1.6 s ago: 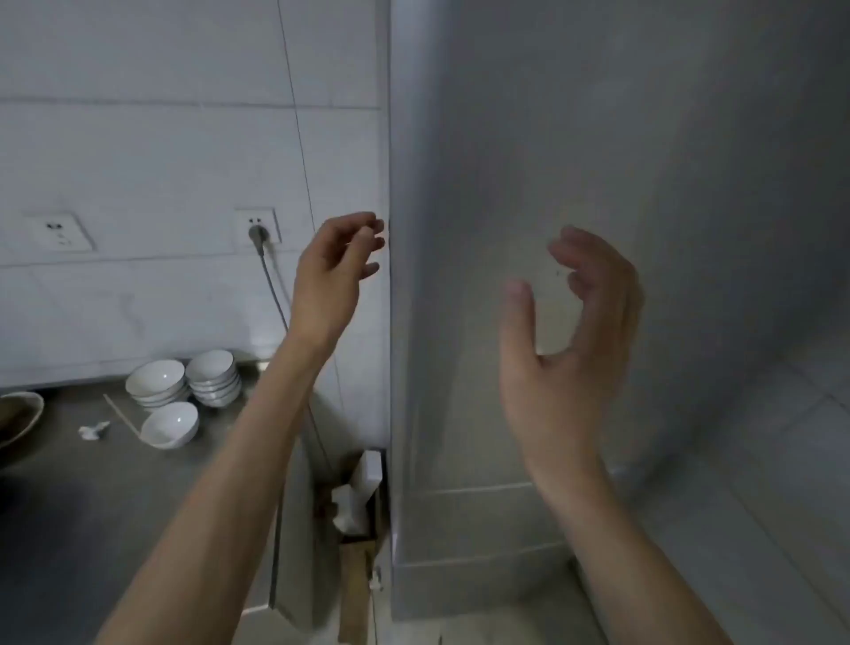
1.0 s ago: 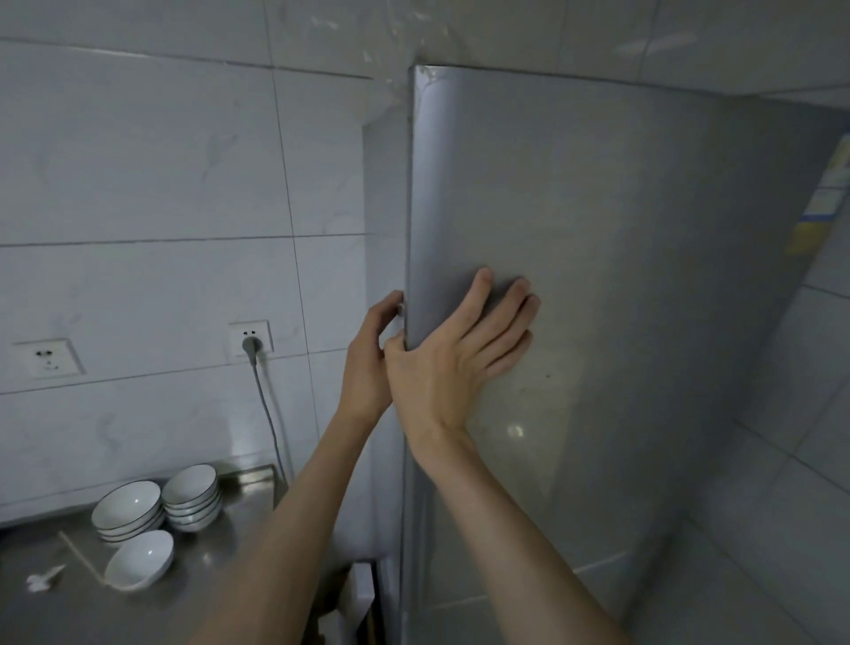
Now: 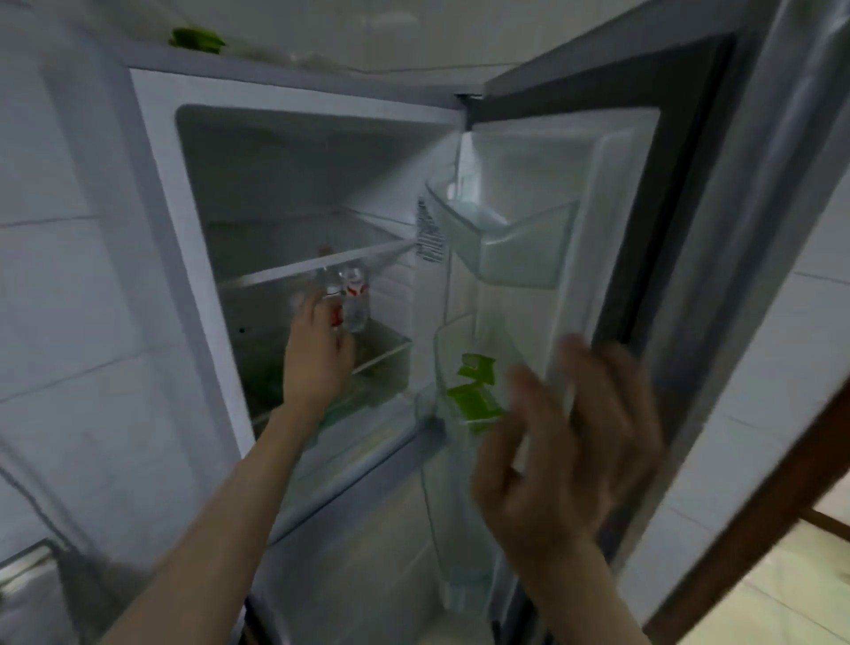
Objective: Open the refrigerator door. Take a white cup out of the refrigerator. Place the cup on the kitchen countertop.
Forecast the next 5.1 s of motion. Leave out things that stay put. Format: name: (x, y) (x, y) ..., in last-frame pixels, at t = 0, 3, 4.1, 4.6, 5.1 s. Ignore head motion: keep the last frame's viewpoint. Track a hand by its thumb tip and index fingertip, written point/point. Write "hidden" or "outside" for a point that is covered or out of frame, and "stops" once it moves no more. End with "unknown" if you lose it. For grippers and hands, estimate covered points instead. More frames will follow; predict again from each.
left hand: (346, 333)/(343, 305) outside unknown
right hand: (517, 405)/(511, 364) outside unknown

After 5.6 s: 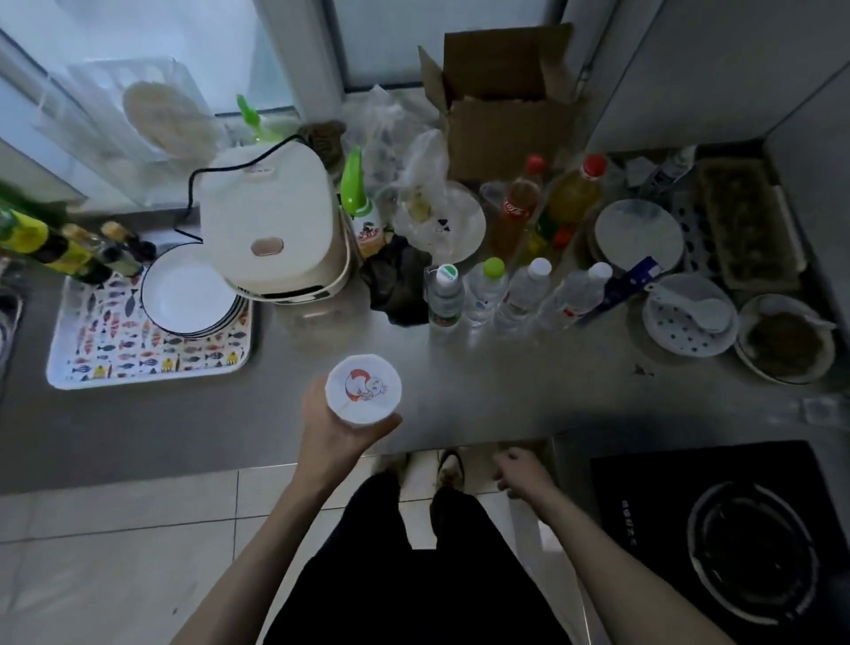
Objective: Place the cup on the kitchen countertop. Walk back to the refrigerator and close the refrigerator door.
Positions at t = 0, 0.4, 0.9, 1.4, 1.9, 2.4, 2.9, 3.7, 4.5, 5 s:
white cup with cartoon lid: (364, 392) (396, 313) (406, 299) (408, 300) (408, 300) hidden hidden hidden hidden hidden
left hand: (401, 424)/(366, 379) (421, 337)/(398, 291) (422, 331)/(415, 278) (388, 450)/(390, 454) (475, 599)/(468, 591) outside outside outside unknown
right hand: (498, 462)/(496, 474) (487, 495)/(485, 505) (481, 523)/(472, 533) (486, 586)/(477, 587) outside outside outside outside unknown

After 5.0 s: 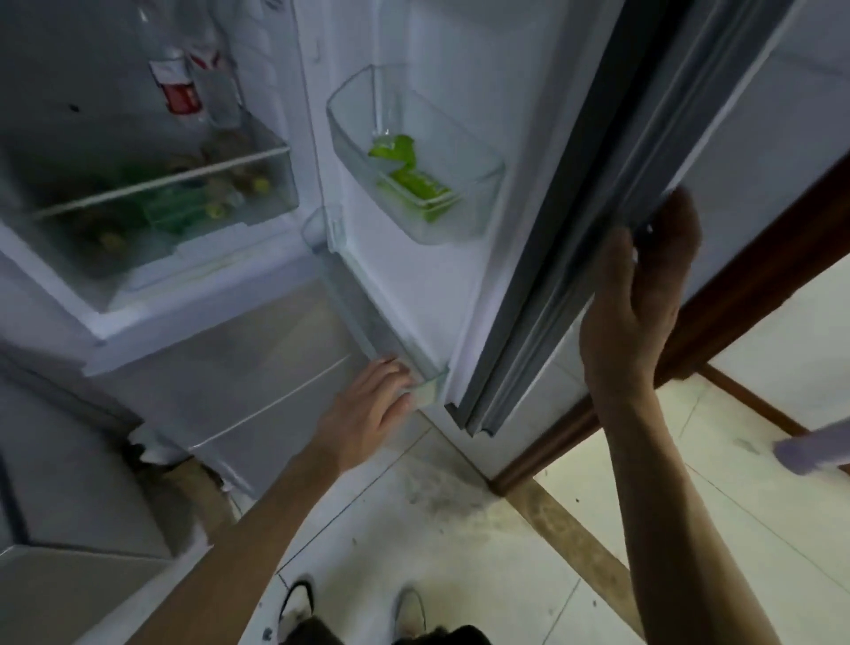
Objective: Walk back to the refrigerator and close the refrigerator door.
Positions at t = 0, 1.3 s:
silver upper refrigerator door: (485, 193) outside
left hand: (408, 395)/(408, 387) outside
right hand: (612, 232)/(653, 201) outside

